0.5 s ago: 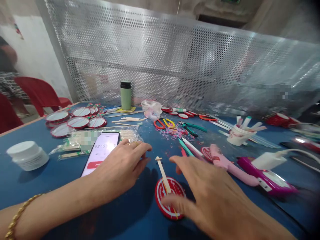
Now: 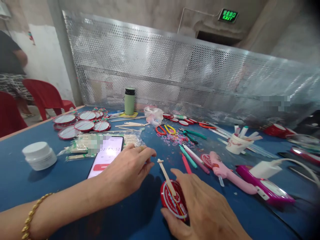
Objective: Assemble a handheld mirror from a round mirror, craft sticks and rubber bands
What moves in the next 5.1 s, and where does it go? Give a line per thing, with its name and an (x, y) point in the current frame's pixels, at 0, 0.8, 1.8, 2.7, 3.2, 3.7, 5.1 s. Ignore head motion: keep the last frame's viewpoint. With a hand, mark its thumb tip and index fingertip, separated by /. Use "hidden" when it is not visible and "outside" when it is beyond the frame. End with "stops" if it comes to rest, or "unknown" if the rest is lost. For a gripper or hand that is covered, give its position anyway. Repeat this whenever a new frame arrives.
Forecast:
round red-rimmed mirror with craft stick handle and rubber bands: (174, 199) (192, 190) (169, 171) (175, 184) stops
left hand: (150, 161)/(156, 158) (172, 178)/(184, 196) (166, 160)/(171, 178) (171, 170)/(174, 192) stops
right hand: (169, 204)/(171, 172) (231, 221)/(175, 151) (192, 149)/(179, 149) (186, 138)/(177, 148) (181, 143)/(176, 149) (180, 144)/(177, 149) (189, 136)/(182, 146)

